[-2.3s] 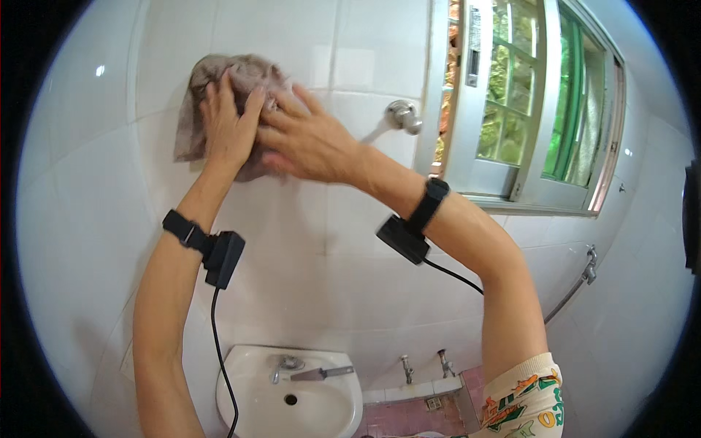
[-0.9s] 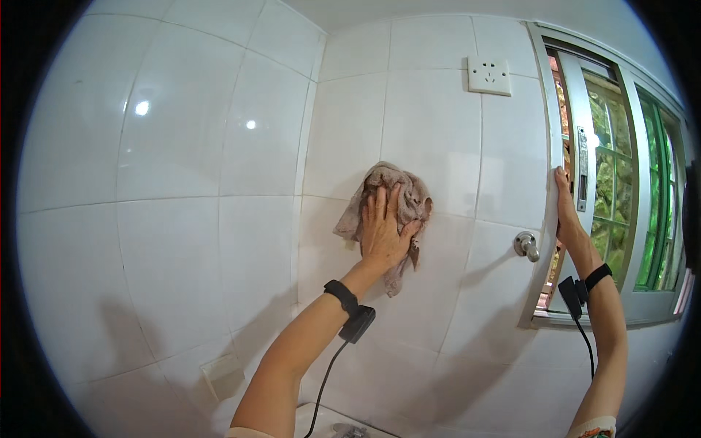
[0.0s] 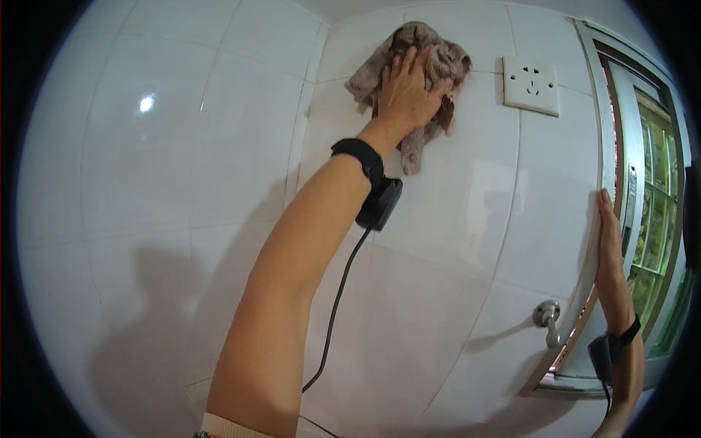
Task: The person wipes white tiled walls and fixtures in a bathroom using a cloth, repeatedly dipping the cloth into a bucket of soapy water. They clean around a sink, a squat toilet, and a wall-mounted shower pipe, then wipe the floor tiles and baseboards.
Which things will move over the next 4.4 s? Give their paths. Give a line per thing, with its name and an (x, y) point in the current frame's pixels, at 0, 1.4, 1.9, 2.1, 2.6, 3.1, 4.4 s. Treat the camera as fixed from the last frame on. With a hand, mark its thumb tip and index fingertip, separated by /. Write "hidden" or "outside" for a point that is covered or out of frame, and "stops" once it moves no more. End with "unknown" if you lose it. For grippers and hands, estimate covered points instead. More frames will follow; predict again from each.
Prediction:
brownish-grey cloth: (411, 82) (326, 39) (341, 135) (366, 137) (424, 22) (550, 36) (553, 183)
left hand: (451, 82)/(428, 45) (343, 40)/(328, 27) (384, 145)/(347, 113) (409, 134)/(376, 114) (446, 21)/(407, 14) (595, 57)/(560, 28) (564, 207)/(544, 158)
right hand: (607, 191)/(600, 196) (620, 239)/(622, 229) (609, 206)/(599, 198) (607, 194)/(591, 202) (598, 203)/(584, 212) (591, 205)/(579, 207) (579, 239)/(595, 195)

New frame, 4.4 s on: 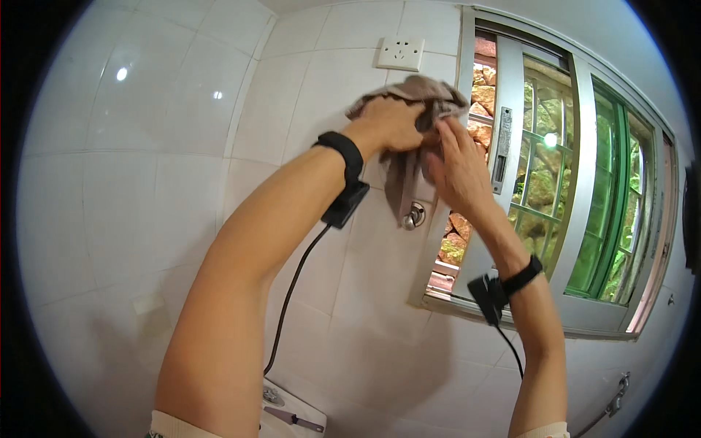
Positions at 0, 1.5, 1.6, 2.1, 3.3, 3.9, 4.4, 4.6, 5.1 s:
brownish-grey cloth: (414, 123) (386, 197) (374, 191) (337, 121) (389, 124) (373, 105) (357, 100) (332, 102) (312, 102)
left hand: (429, 143)/(418, 112) (362, 209)/(361, 147) (356, 207)/(359, 144) (330, 151)/(304, 99) (372, 149)/(365, 105) (352, 144)/(335, 98) unknown
right hand: (437, 161)/(445, 127) (441, 168)/(464, 126) (413, 168)/(435, 121) (358, 72)/(382, 38) (406, 73)/(409, 40) (398, 54)/(414, 24) (375, 53)/(384, 28) (357, 54)/(364, 32) (320, 67)/(322, 47)

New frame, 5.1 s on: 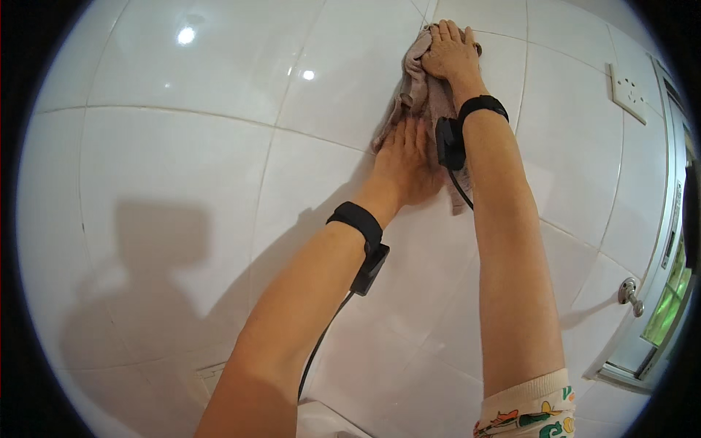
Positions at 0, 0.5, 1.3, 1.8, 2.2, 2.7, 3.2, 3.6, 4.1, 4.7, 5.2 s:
brownish-grey cloth: (425, 96) (436, 189) (523, 174) (499, 122) (490, 163) (514, 122) (494, 124) (479, 278) (543, 186) (470, 367) (562, 349)
left hand: (446, 173)/(420, 120) (439, 237)/(423, 193) (506, 195)/(483, 141) (450, 99)/(446, 79) (460, 168)/(441, 128) (468, 96)/(453, 61) (440, 112)/(431, 80) (438, 314)/(442, 258) (508, 218)/(494, 158) (447, 392)/(467, 353) (546, 362)/(565, 319)
right hand: (433, 46)/(436, 20) (445, 142)/(438, 108) (565, 133)/(552, 106) (546, 139)/(550, 98) (542, 153)/(543, 110) (571, 154)/(576, 109) (557, 139)/(563, 95) (530, 267)/(545, 218) (579, 174)/(602, 132) (492, 382)/(512, 354) (579, 374)/(605, 347)

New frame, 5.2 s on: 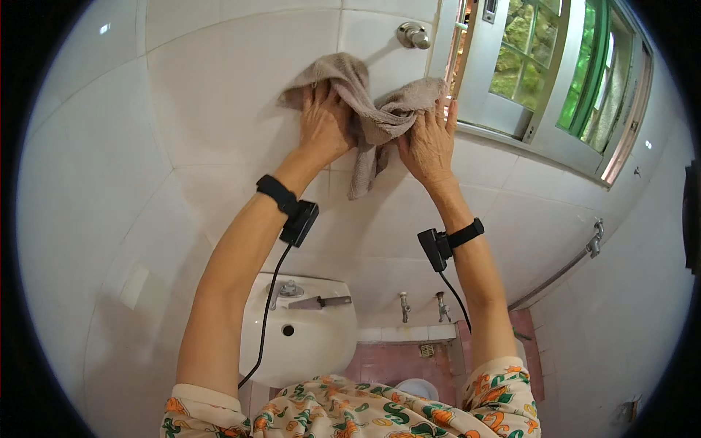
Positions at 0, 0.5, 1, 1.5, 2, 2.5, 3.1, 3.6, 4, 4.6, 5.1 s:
brownish-grey cloth: (370, 112) (390, 132) (396, 129) (404, 124) (373, 126) (371, 192) (367, 166) (309, 207) (268, 111) (224, 178) (253, 196)
left hand: (362, 127)/(359, 86) (360, 159)/(363, 126) (368, 158)/(373, 132) (382, 147)/(391, 127) (347, 127)/(335, 105) (358, 202)/(360, 173) (340, 162)/(327, 129) (281, 225)/(273, 202) (267, 95)/(232, 81) (220, 182)/(206, 166) (230, 168)/(223, 176)
right hand: (406, 130)/(420, 101) (417, 119)/(429, 90) (428, 115)/(437, 86) (446, 96)/(446, 74) (454, 156)/(450, 127) (408, 206)/(414, 186) (408, 184)/(418, 167) (345, 191)/(340, 165) (303, 94)/(307, 56) (242, 180)/(221, 151) (267, 177)/(253, 160)

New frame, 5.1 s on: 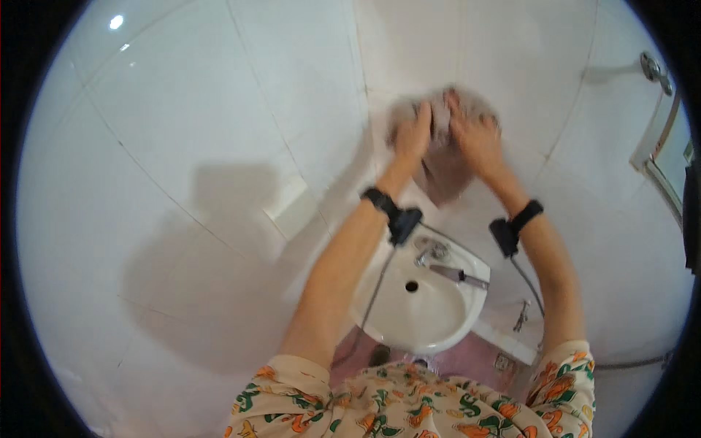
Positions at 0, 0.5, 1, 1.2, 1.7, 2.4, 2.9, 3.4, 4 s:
brownish-grey cloth: (442, 137) (432, 137) (485, 208) (524, 246) (498, 230) (417, 186) (474, 200) (510, 252) (496, 248)
left hand: (427, 99)/(411, 105) (431, 132)/(404, 118) (475, 198)/(489, 198) (514, 241)/(533, 238) (456, 209)/(478, 205) (389, 151)/(397, 162) (512, 200)/(508, 197) (517, 260)/(515, 242) (503, 248)/(493, 231)
right hand: (464, 124)/(454, 100) (461, 142)/(445, 116) (502, 216)/(484, 192) (529, 251)/(518, 234) (520, 263)/(516, 245) (450, 229)/(444, 208) (505, 241)/(514, 218) (526, 271)/(539, 247) (520, 269)/(538, 246)

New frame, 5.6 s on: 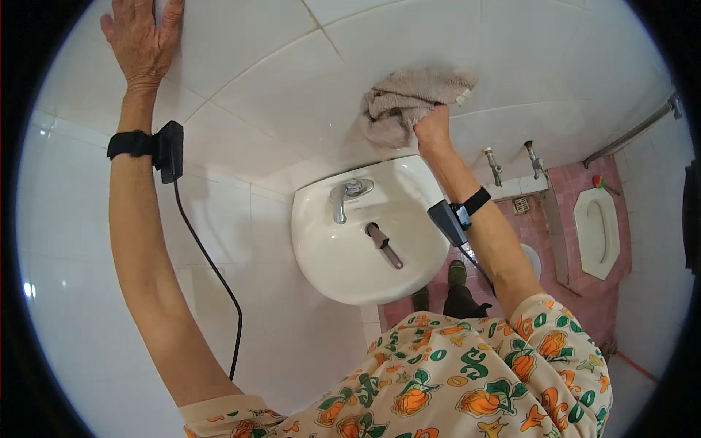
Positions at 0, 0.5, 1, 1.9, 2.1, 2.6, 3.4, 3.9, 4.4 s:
brownish-grey cloth: (411, 101) (390, 139) (401, 147) (354, 140) (367, 150) (365, 143) (368, 147) (369, 149) (373, 156)
right hand: (412, 96)/(410, 85) (395, 127)/(396, 114) (400, 140)/(399, 129) (362, 128)/(360, 113) (367, 141)/(362, 131) (360, 141)/(355, 130) (359, 146)/(355, 139) (364, 152)/(362, 144) (369, 151)/(364, 145)

